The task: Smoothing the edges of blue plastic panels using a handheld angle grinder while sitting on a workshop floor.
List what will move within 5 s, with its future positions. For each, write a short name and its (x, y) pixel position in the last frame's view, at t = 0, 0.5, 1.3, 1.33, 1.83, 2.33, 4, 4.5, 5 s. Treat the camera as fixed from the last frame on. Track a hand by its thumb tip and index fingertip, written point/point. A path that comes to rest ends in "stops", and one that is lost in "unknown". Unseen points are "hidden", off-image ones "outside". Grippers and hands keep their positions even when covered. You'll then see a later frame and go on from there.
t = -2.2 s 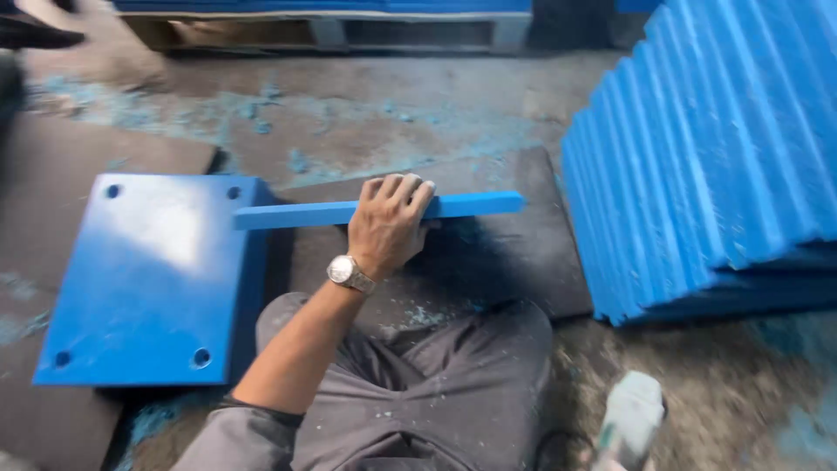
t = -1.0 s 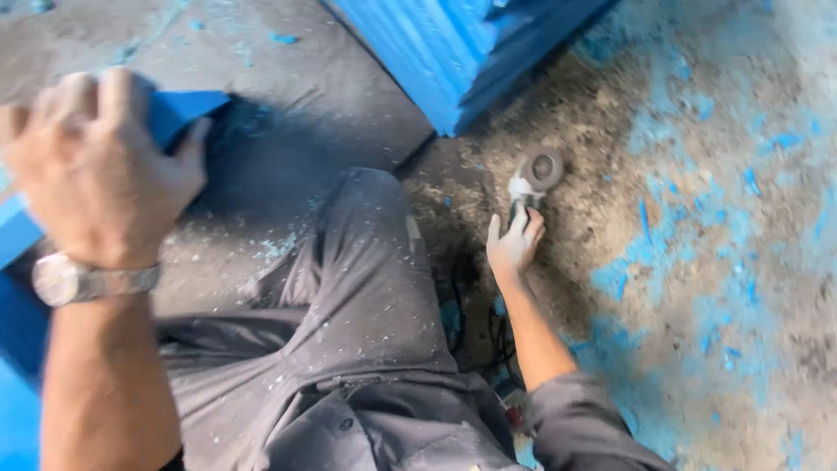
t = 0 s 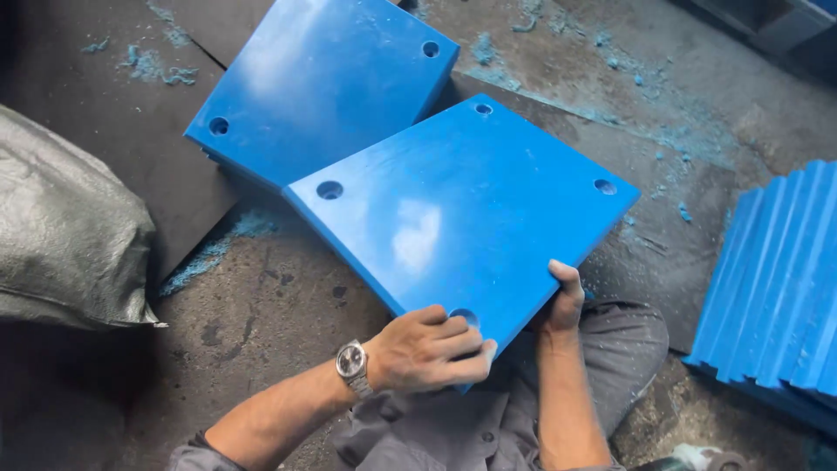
blue plastic panel with corner holes: (464, 222) (332, 105) (289, 78) (287, 77) (304, 62) (418, 139) stops
blue plastic panel with corner holes: hidden hidden hidden hidden hidden outside outside (718, 251) (729, 218)
left hand: (478, 349)/(482, 350) (322, 250)/(332, 220) (274, 153)/(223, 167) (271, 149)/(220, 166) (268, 134)/(217, 154) (368, 147)/(358, 125) outside (562, 113)/(520, 91) (628, 125)/(589, 85)
right hand: (555, 262)/(531, 238) (399, 133)/(394, 131) (371, 107)/(384, 112) (371, 107)/(383, 110) (402, 141)/(418, 116) outside unknown

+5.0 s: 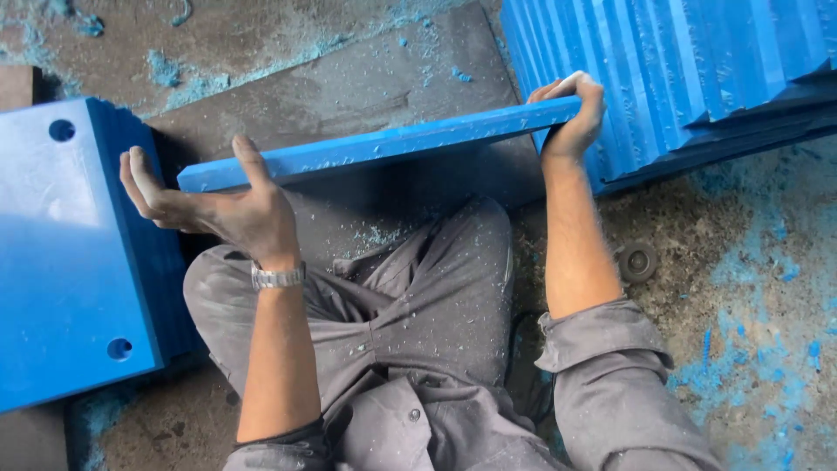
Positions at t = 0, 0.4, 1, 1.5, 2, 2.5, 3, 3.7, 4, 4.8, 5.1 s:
blue plastic panel with corner holes: (382, 149) (403, 155) (432, 156) (415, 166) (403, 164) (405, 164) (399, 159) (380, 162) (375, 167) (361, 160) (355, 161)
white and grey angle grinder: (633, 266) (633, 266) (616, 271) (667, 301) (648, 248) (686, 206) (654, 204) (618, 206) (526, 212) (474, 214) (352, 219)
left hand: (255, 140)/(174, 148) (422, 165)/(388, 142) (414, 164)/(381, 153) (413, 177)/(387, 161) (408, 178)/(385, 160) (411, 172)/(383, 161) (406, 177)/(384, 161) (405, 179)/(380, 161) (404, 180)/(381, 160) (297, 184)/(258, 172) (289, 189)/(246, 172)
right hand: (589, 80)/(558, 106) (569, 204)/(576, 199) (572, 281)/(606, 297) (630, 337)/(616, 297) (587, 258)/(586, 242) (605, 219)/(621, 200) (588, 221)/(604, 200) (568, 221)/(583, 202) (497, 243)/(523, 204) (502, 218)/(521, 196) (425, 235)/(448, 199)

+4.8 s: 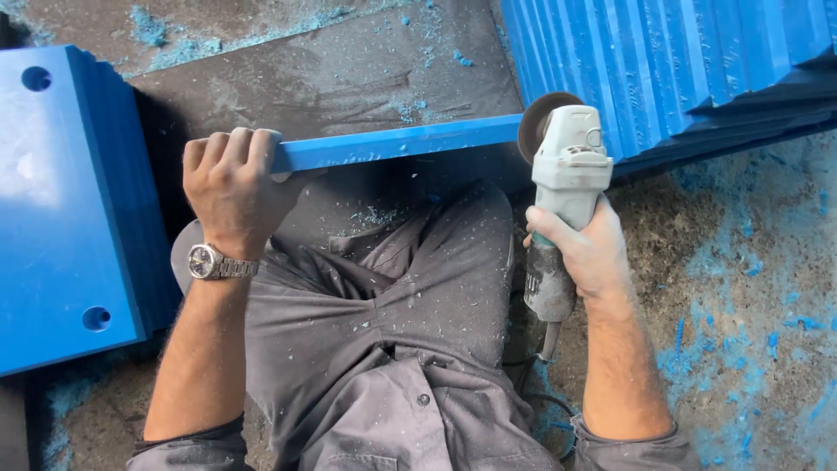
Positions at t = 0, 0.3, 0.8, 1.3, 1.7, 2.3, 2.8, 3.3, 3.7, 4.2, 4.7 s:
blue plastic panel with corner holes: (405, 143) (409, 143) (393, 148) (393, 149) (390, 153) (392, 150) (396, 154) (393, 157) (398, 154) (399, 155) (401, 147)
white and grey angle grinder: (562, 207) (475, 204) (429, 215) (455, 213) (425, 215) (375, 223) (307, 229) (304, 231) (368, 249) (360, 266) (344, 273)
left hand: (314, 164)/(275, 149) (304, 169)/(262, 147) (291, 171)/(212, 144) (276, 178)/(231, 156) (275, 181)/(231, 159) (278, 180)/(234, 159) (277, 183)/(236, 159) (282, 182)/(237, 157) (282, 186)/(241, 160) (277, 185)/(242, 160) (276, 182)/(245, 159)
right hand: (530, 213)/(545, 191) (452, 226)/(475, 190) (411, 237)/(433, 199) (422, 233)/(444, 200) (391, 244)/(414, 208) (343, 263)/(363, 211) (291, 275)/(313, 212) (289, 280)/(311, 215) (348, 274)/(363, 240) (338, 290)/(353, 258) (333, 295)/(346, 258)

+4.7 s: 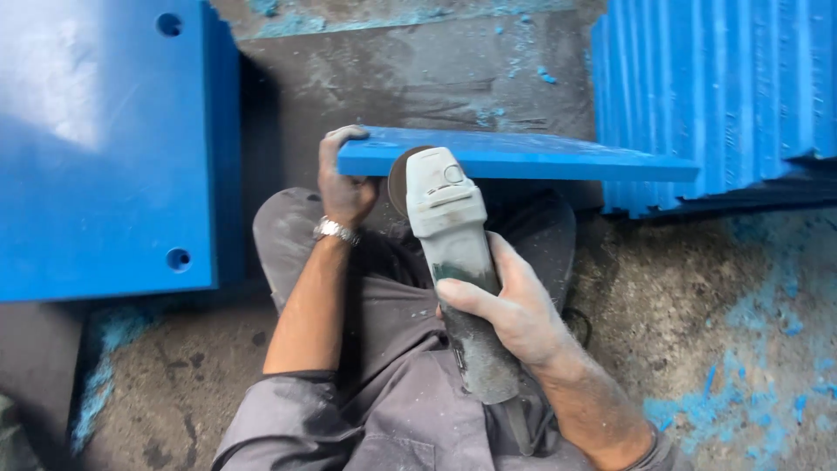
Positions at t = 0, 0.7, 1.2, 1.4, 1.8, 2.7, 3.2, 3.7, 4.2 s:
blue plastic panel with corner holes: (510, 156) (487, 161) (490, 169) (487, 165) (527, 156) (534, 130) (538, 116) (528, 145) (527, 146)
white and grey angle grinder: (459, 266) (680, 281) (732, 297) (756, 320) (690, 331) (686, 382) (680, 346) (737, 271) (705, 264)
left hand: (379, 162)/(362, 134) (370, 160)/(359, 135) (368, 157)/(359, 138) (367, 152)/(354, 135) (485, 152)/(500, 122) unknown
right hand: (452, 285)/(456, 250) (686, 287)/(673, 262) (735, 297)/(707, 281) (768, 317)/(738, 298) (701, 336)/(675, 316) (689, 380)/(669, 365) (675, 362)/(661, 330) (725, 296)/(721, 258) (683, 292)/(689, 253)

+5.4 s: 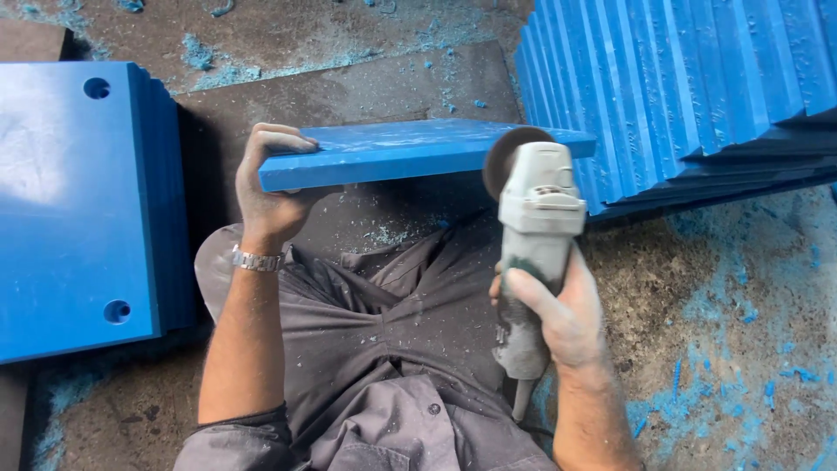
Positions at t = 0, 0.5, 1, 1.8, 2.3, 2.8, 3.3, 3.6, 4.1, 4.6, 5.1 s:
blue plastic panel with corner holes: (421, 152) (424, 152) (418, 155) (413, 151) (428, 154) (425, 151) (426, 152) (431, 155) (465, 126) (427, 102) (505, 60)
white and grey angle grinder: (534, 249) (390, 253) (349, 256) (442, 266) (387, 287) (402, 291) (597, 258) (520, 274) (658, 316) (606, 329) (632, 343)
left hand: (349, 184)/(306, 146) (325, 173)/(297, 147) (326, 173)/(296, 149) (330, 177)/(297, 148) (335, 176)/(304, 151) (340, 177)/(308, 152) (337, 178)/(315, 157) (340, 181)/(315, 156) (380, 129)/(345, 104) (571, 92)/(588, 56) (482, 8)/outside
right hand: (503, 276)/(515, 237) (379, 301)/(398, 245) (341, 305)/(358, 242) (422, 308)/(436, 259) (379, 320)/(385, 276) (390, 324)/(391, 278) (599, 266)/(589, 239) (520, 296)/(509, 261) (667, 316)/(650, 295) (614, 320)/(598, 312) (636, 341)/(618, 328)

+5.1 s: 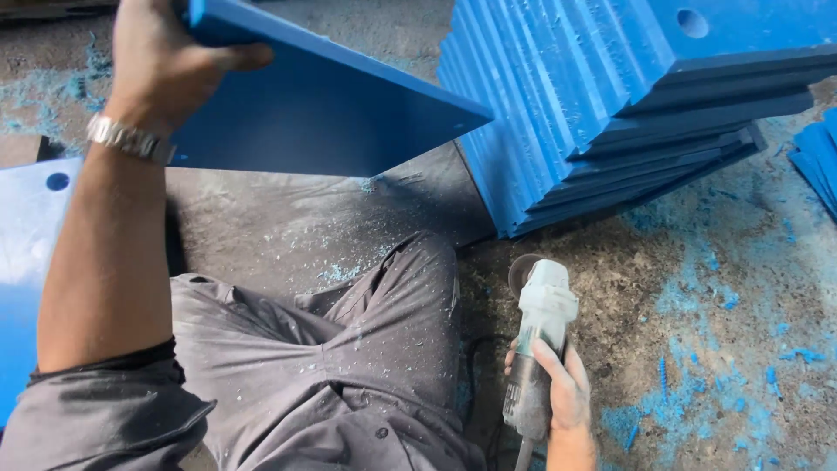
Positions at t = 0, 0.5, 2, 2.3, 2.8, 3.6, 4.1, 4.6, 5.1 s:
blue plastic panel with corner holes: (314, 105) (269, 201) (257, 211) (251, 211) (247, 212) (232, 220) (226, 221) (237, 215) (238, 215)
white and grey angle grinder: (538, 344) (463, 310) (305, 269) (335, 260) (260, 282) (177, 308) (221, 303) (90, 358) (317, 283)
left hand: (270, 68)/(237, 30) (165, 248)/(122, 225) (163, 255)/(107, 235) (164, 256)/(103, 236) (164, 257)/(106, 240) (155, 257)/(106, 245) (155, 260)/(106, 246) (142, 258)/(117, 247) (160, 261)/(107, 246)
right hand: (537, 341)/(526, 332) (459, 331)/(456, 301) (285, 303)/(316, 252) (316, 291)/(339, 255) (243, 317)/(267, 270) (163, 339)/(187, 289) (198, 340)/(223, 300) (64, 381)/(101, 344) (301, 285)/(312, 272)

